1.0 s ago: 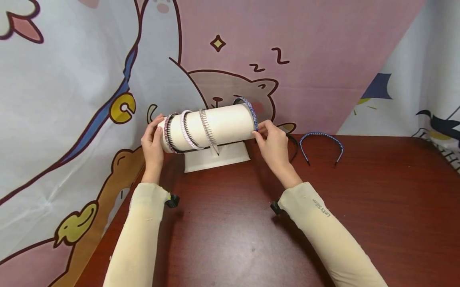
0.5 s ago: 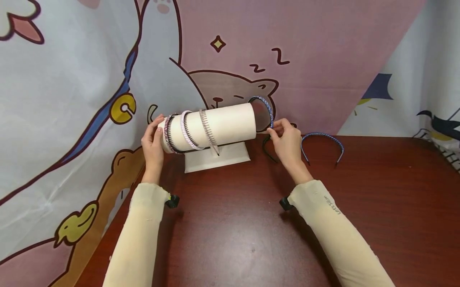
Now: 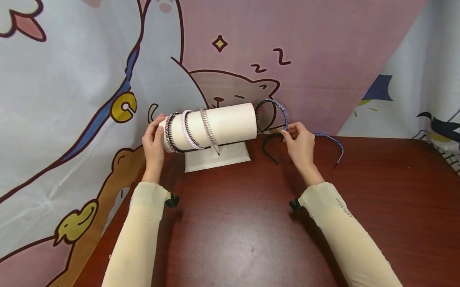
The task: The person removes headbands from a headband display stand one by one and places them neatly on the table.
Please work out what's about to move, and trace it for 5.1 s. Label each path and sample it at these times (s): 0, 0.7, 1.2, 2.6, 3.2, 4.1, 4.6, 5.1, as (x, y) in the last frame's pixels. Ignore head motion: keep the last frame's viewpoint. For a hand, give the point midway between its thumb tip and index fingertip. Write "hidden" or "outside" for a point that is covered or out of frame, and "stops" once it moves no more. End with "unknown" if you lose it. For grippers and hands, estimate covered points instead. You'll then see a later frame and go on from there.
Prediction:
black toothed headband with blue beads: (276, 102) (293, 101) (309, 101) (346, 108) (358, 112) (368, 118) (369, 123) (370, 128)
right hand: (290, 129) (309, 131) (326, 132) (368, 139) (381, 145) (388, 151) unknown

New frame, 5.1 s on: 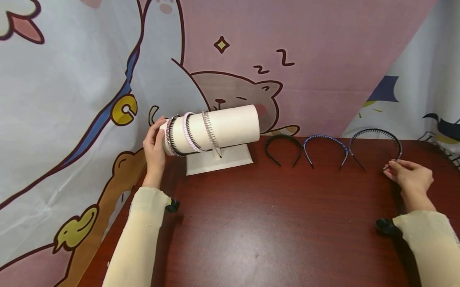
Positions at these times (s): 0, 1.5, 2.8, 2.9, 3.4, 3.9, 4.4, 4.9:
black toothed headband with blue beads: (376, 130) (375, 141) stops
right hand: (397, 162) (404, 165) (401, 159) (397, 157) (367, 151) (323, 151) (289, 155) (255, 159)

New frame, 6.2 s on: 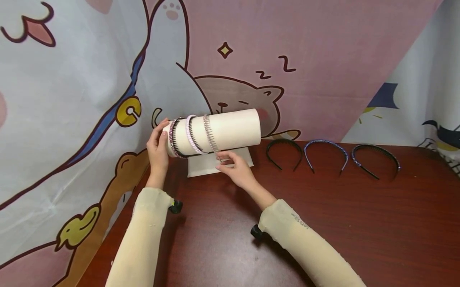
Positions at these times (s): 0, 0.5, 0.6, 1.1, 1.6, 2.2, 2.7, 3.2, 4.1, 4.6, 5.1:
thin pink toothed headband: (209, 131) (216, 130) (216, 130) (222, 126) (246, 118) (268, 110) (279, 111) (293, 111) (319, 117) (333, 125) (349, 129)
right hand: (221, 160) (227, 156) (227, 155) (237, 148) (260, 143) (281, 137) (298, 137) (315, 139) (342, 145) (357, 148) (379, 154)

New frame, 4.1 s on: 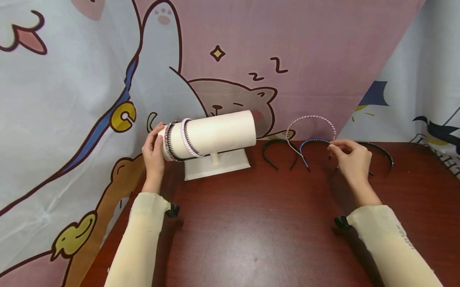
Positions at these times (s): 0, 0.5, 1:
thin pink toothed headband: (313, 116) (326, 124) (343, 127)
right hand: (336, 143) (351, 145) (372, 151)

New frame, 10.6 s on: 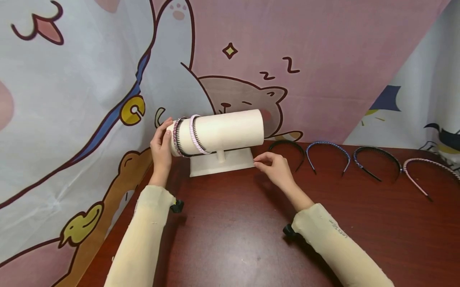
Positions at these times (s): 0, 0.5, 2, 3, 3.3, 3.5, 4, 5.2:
pale lilac headband with black teeth: (192, 133) (192, 133) (196, 133) (199, 132) (201, 131) (201, 131) (207, 130) (224, 127)
right hand: (260, 162) (241, 162) (202, 155) (205, 154) (209, 154) (209, 154) (215, 153) (234, 149)

